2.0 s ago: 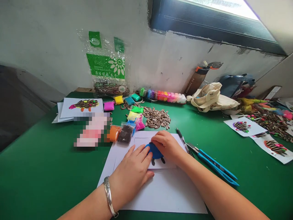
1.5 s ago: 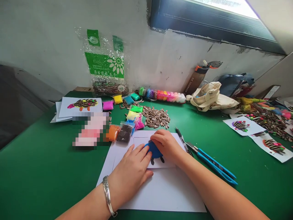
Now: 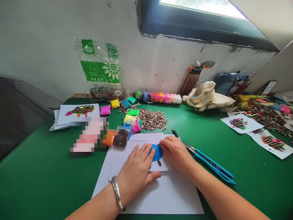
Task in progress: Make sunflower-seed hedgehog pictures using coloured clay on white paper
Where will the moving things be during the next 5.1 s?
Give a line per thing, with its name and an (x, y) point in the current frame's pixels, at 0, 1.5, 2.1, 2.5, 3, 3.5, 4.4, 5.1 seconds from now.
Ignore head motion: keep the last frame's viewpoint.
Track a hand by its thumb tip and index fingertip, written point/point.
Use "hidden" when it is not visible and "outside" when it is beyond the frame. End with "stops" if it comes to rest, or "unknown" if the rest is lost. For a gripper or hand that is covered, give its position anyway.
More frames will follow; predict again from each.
dark sunflower seed: (158, 145) (162, 147) (161, 147) (161, 146) (162, 148) (163, 150) stops
right hand: (162, 144)/(159, 147) (165, 148)/(163, 151) (165, 147)/(162, 149) (164, 146)/(161, 149) (163, 146)/(159, 148) (167, 150)/(165, 152) (167, 153)/(164, 155) (167, 153)/(164, 154)

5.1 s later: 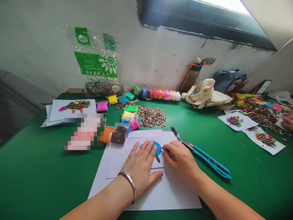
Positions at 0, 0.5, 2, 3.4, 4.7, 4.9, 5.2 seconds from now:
dark sunflower seed: (163, 149) (162, 148) (161, 144) (161, 148) (162, 153) (159, 156) hidden
left hand: (162, 172)/(158, 147) (162, 171)/(158, 147) (162, 171)/(158, 147) (160, 173)/(157, 145) (156, 175)/(157, 150) stops
right hand: (166, 150)/(163, 151) (166, 149)/(162, 150) (165, 144)/(161, 145) (165, 147)/(161, 149) (165, 150)/(162, 153) (163, 152)/(160, 156) (158, 155)/(155, 159)

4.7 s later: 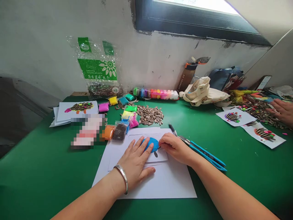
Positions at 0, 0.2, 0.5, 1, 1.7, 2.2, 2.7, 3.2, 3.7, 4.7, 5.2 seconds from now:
left hand: (153, 168)/(154, 145) (154, 169)/(153, 146) (153, 168)/(152, 144) (144, 167)/(149, 149) (141, 170)/(145, 157) (143, 172)/(145, 161) (142, 174)/(145, 161) (142, 173)/(145, 161) (142, 173)/(145, 161) (142, 171)/(146, 160) (145, 170)/(150, 157)
right hand: (161, 145)/(159, 148) (159, 146)/(156, 150) (155, 149)/(152, 153) (154, 150)/(151, 153) (153, 152)/(150, 155) (149, 155)/(147, 158) (147, 154)/(147, 159) (147, 153)/(146, 157) (147, 153)/(147, 157) (154, 143)/(152, 146) (161, 148)/(157, 150)

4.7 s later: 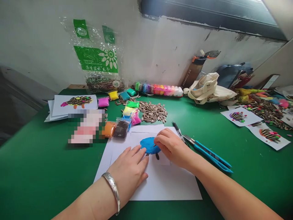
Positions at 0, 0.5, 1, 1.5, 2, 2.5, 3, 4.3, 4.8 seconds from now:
white card with blue clay hedgehog: (150, 149) (150, 149) (150, 148) (150, 148) (150, 147) (150, 147) (150, 148) (147, 144) (146, 144)
dark sunflower seed: hidden (160, 148) (161, 155) (160, 155) (159, 154) (160, 155) (164, 148) (155, 147) hidden
left hand: (145, 171)/(149, 160) (148, 170)/(153, 157) (154, 173)/(158, 157) (155, 173)/(158, 156) (155, 173)/(158, 156) (156, 174)/(158, 156) (155, 173)/(158, 156) (145, 160)/(148, 149) (144, 159)/(147, 149)
right hand: (159, 142)/(156, 146) (166, 147)/(161, 149) (167, 155)/(161, 156) (165, 156)/(167, 163) (163, 157)/(167, 164) (163, 157)/(169, 163) (167, 149)/(165, 152) (159, 146)/(157, 149) (154, 148)/(149, 152)

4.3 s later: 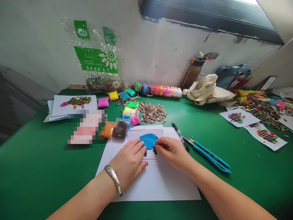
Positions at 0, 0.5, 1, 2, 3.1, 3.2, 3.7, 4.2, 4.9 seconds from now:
right hand: (159, 146)/(156, 149) (153, 148)/(149, 152) (153, 150)/(150, 155) (158, 149)/(157, 154) (158, 147)/(156, 151) stops

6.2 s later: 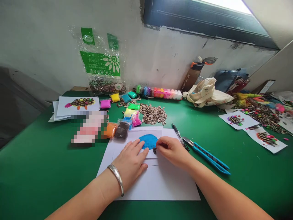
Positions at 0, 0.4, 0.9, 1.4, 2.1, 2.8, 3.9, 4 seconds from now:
right hand: (160, 146)/(157, 150) (159, 147)/(157, 150) (159, 147)/(157, 151) (159, 149)/(157, 153) (159, 148)/(156, 151) (159, 145)/(156, 149) (163, 152)/(160, 153) (162, 153)/(159, 154)

